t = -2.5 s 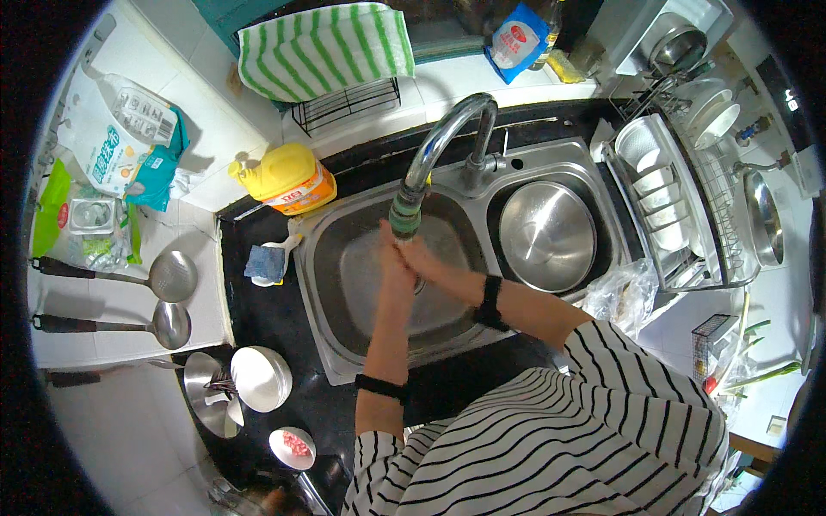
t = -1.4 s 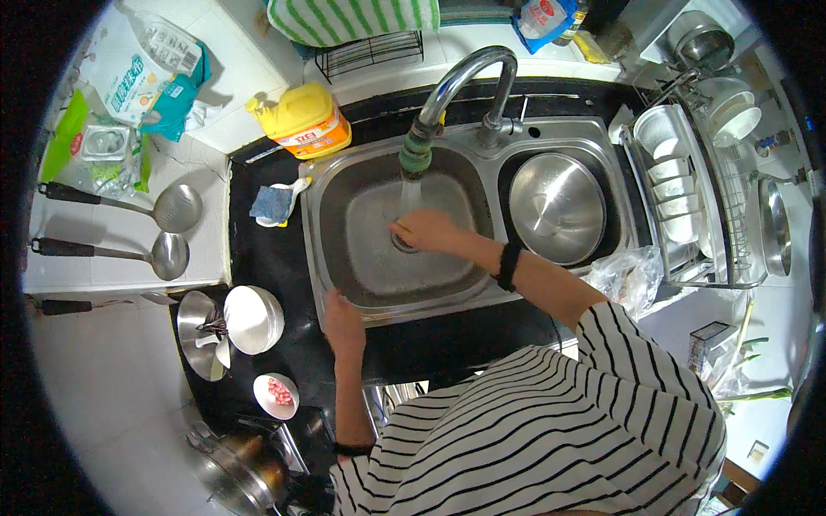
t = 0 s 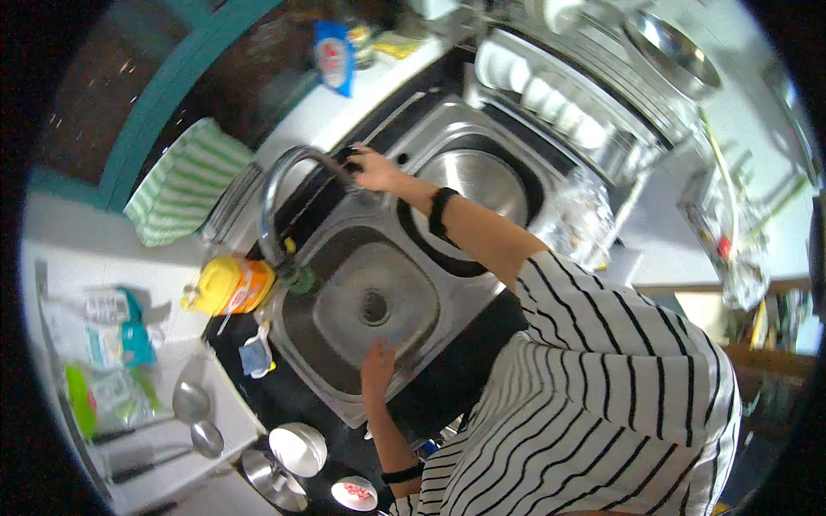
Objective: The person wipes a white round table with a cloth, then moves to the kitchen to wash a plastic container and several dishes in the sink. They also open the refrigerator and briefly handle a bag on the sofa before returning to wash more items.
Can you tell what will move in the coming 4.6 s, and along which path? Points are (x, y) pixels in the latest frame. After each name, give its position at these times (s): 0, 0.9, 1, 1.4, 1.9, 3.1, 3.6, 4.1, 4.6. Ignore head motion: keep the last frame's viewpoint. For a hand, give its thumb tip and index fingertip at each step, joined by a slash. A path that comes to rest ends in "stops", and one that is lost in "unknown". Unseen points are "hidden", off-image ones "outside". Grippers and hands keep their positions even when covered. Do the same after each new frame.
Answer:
clear plastic bag with ginger: (576, 219) (563, 228) (566, 229) (577, 218) (665, 284) (739, 420) (748, 420) (791, 367) hidden
left hand: (392, 350)/(379, 340) (514, 316)/(495, 288) (535, 304)/(508, 268) (552, 248)/(552, 231) (672, 303)/(670, 257) (729, 424)/(731, 424) (757, 417)/(761, 423) (797, 364)/(796, 362) unknown
right hand: (354, 179)/(348, 160) (594, 221)/(599, 207) (609, 214)/(604, 209) (608, 265)/(609, 223) (676, 301)/(677, 289) (744, 432)/(748, 435) (746, 420)/(748, 415) (762, 420)/(760, 416) (747, 420)/(745, 418)

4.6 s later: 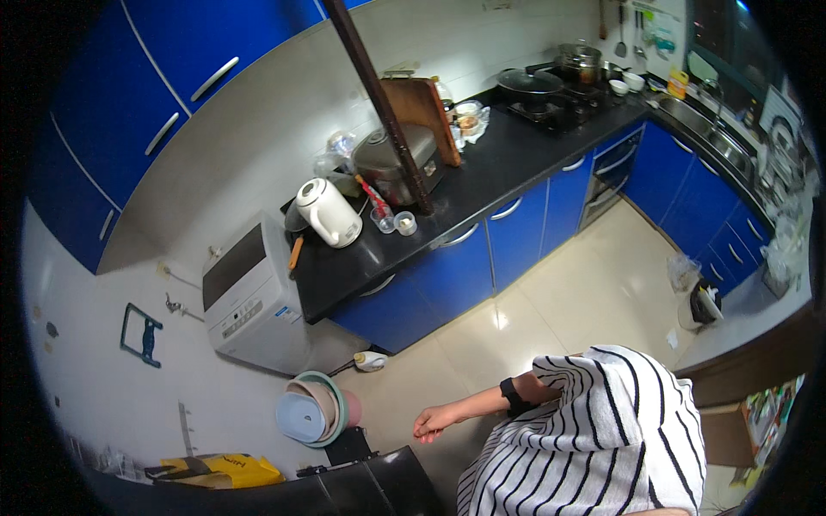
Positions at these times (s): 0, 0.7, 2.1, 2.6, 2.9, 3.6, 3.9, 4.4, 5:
clear plastic bag with ginger: hidden hidden outside outside outside (306, 497) (300, 497) (306, 510) hidden
dark gray refrigerator door: (219, 498) hidden (254, 437) (226, 423) (238, 421) (199, 407) (190, 407) (188, 405) (182, 399)
left hand: (232, 465)/(229, 460) (229, 454)/(228, 451) outside outside outside (304, 491)/(310, 497) (304, 498)/(284, 508) (322, 506)/outside outside
right hand: (413, 436)/(414, 441) (427, 446)/(426, 448) (402, 461)/(359, 423) (367, 402)/(347, 387) (371, 399)/(357, 389) (371, 394)/(361, 387) (367, 392)/(364, 389) (365, 389)/(364, 388) (372, 402)/(368, 391)

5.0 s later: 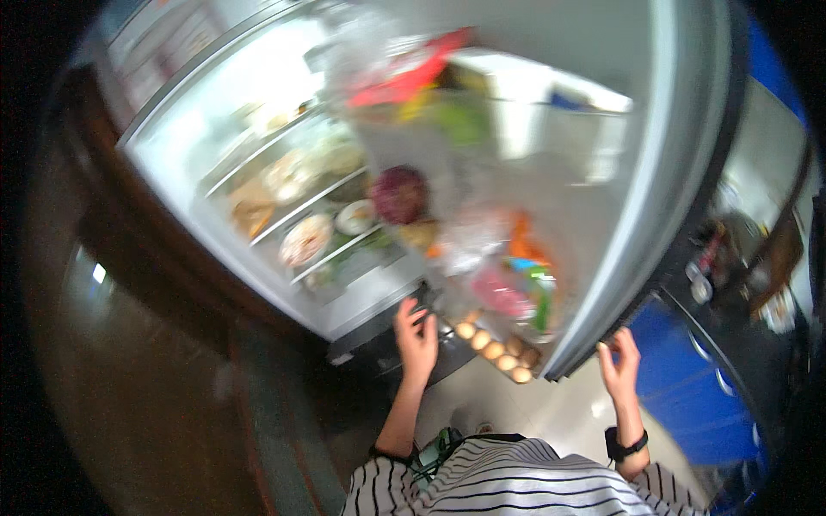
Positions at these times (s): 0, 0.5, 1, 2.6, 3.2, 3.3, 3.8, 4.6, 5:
dark gray refrigerator door: (529, 187) (406, 246) (473, 206) hidden hidden hidden hidden hidden hidden
left hand: (432, 320)/(409, 301) (454, 425)/(398, 425) (408, 361)/(359, 334) (676, 504)/(690, 500) unknown
right hand: (600, 347)/(608, 341) (528, 429)/(529, 398) (567, 428)/(570, 413) outside outside outside outside outside outside

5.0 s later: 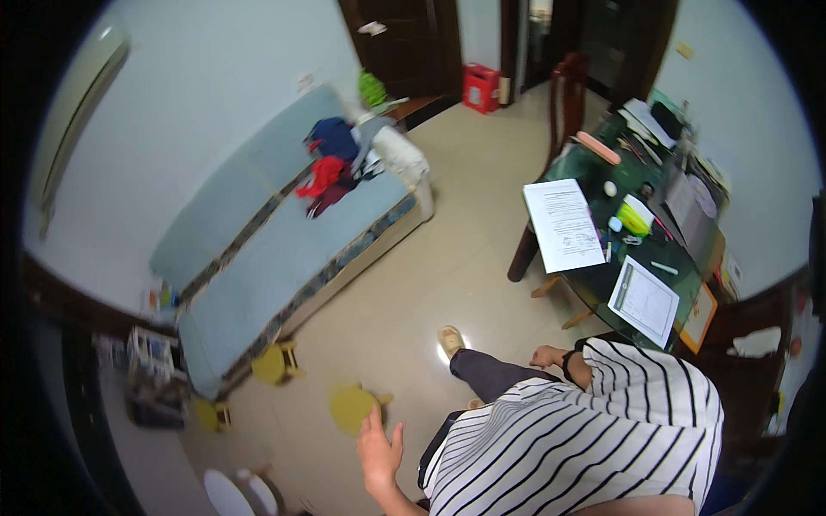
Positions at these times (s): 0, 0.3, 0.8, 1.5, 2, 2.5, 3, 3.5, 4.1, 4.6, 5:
navy insulated lunch bag with red and gray handles: (333, 139) (333, 139) (333, 139) (333, 139) (327, 130) (308, 110) (341, 207) (340, 204) (337, 200) stops
bundle of red, maroon and gray clothes: (328, 183) (328, 183) (328, 183) (328, 183) (328, 183) (328, 183) (328, 183) (345, 203) (296, 115) (258, 147) (258, 147)
left hand: (398, 429)/(373, 410) (343, 343)/(324, 325) (305, 242)/(294, 231) (298, 215)/(288, 216) (304, 207)/(296, 210) (314, 188)/(314, 197) (324, 226)/(325, 236) (331, 226)/(328, 233) (336, 227)/(331, 229) (332, 230)/(327, 230) (326, 215)/(319, 220)
right hand: (527, 367)/(535, 367) (484, 318)/(491, 321) (423, 258)/(427, 261) (345, 151)/(345, 148) (340, 136)/(336, 134) (338, 114)/(340, 110) (361, 186)/(360, 184) (347, 200)/(340, 198) (286, 94)/(279, 91) (321, 164)/(317, 161) (370, 199)/(372, 200)

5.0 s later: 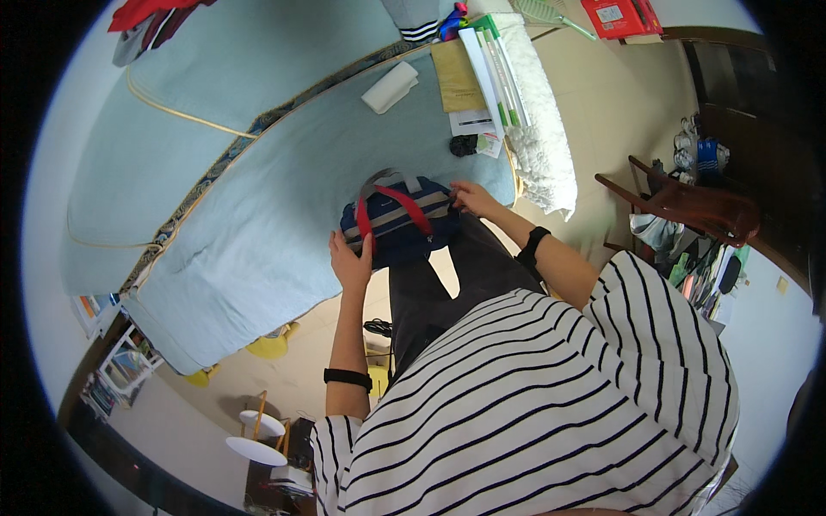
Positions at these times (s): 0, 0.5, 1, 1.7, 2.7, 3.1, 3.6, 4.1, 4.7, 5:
navy insulated lunch bag with red and gray handles: (399, 221) (395, 225) (397, 225) (383, 224) (378, 227) (393, 222) (390, 225) (393, 229) (397, 235) (407, 205)
left hand: (369, 238)/(344, 230) (370, 289)/(378, 278) (387, 303)/(390, 298) (460, 209)/(460, 202) (451, 203)/(449, 204) (394, 221)/(390, 218) (340, 245)/(339, 245) (343, 258)/(344, 255) (341, 207)/(338, 190) (356, 177)/(351, 158)
right hand: (453, 200)/(448, 186) (452, 204)/(449, 189) (460, 207)/(462, 205) (465, 209)/(457, 209) (452, 202)/(451, 202) (456, 201)/(456, 200) (463, 201)/(463, 198) (459, 191)/(462, 185) (424, 287)/(416, 282) (420, 259)/(417, 241)

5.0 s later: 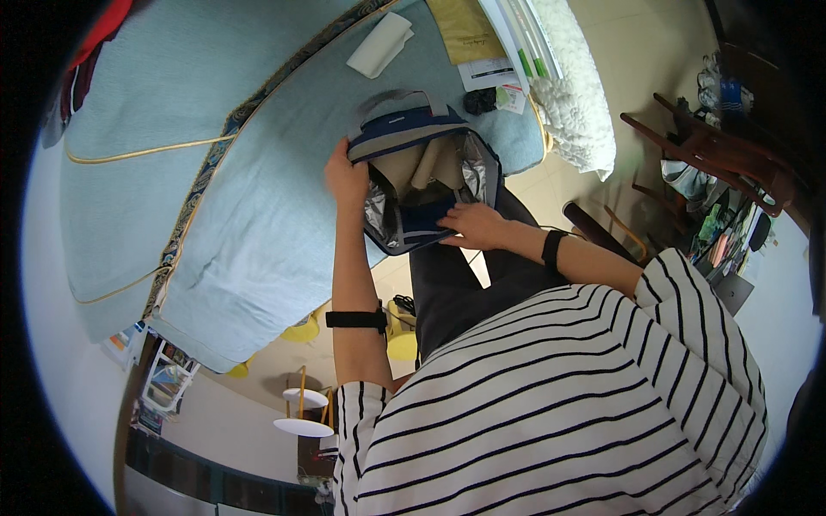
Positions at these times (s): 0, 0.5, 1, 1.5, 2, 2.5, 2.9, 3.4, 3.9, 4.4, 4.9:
navy insulated lunch bag with red and gray handles: (423, 178) (421, 169) (412, 161) (412, 161) (412, 161) (412, 161) (412, 161) (416, 178) stops
beige folded cloth mat: (422, 169) (410, 172) (430, 185) (423, 200) (434, 137) (376, 236) (445, 236) (455, 241) (455, 238) (413, 251) (431, 299)
round plastic container with clear and blue lid: hidden hidden hidden hidden hidden hidden hidden (396, 162) (399, 164) (410, 167) (405, 242)
left hand: (355, 160)/(345, 137) (364, 167)/(349, 136) (423, 194)/(399, 164) (437, 208)/(435, 190) (457, 170)/(410, 152) (396, 246)/(392, 236) (446, 261)/(447, 240) (438, 265)/(442, 244) (438, 258)/(443, 239) (421, 275)/(398, 243) (435, 324)/(427, 304)
right hand: (448, 244)/(441, 221) (427, 154)/(436, 146) (462, 185)/(451, 173) (471, 201)/(455, 174) (444, 126)/(440, 113) (418, 209)/(410, 203) (424, 167)/(421, 160) (406, 173)/(403, 141) (408, 167)/(410, 146) (419, 165)/(424, 164) (429, 226)/(427, 228)

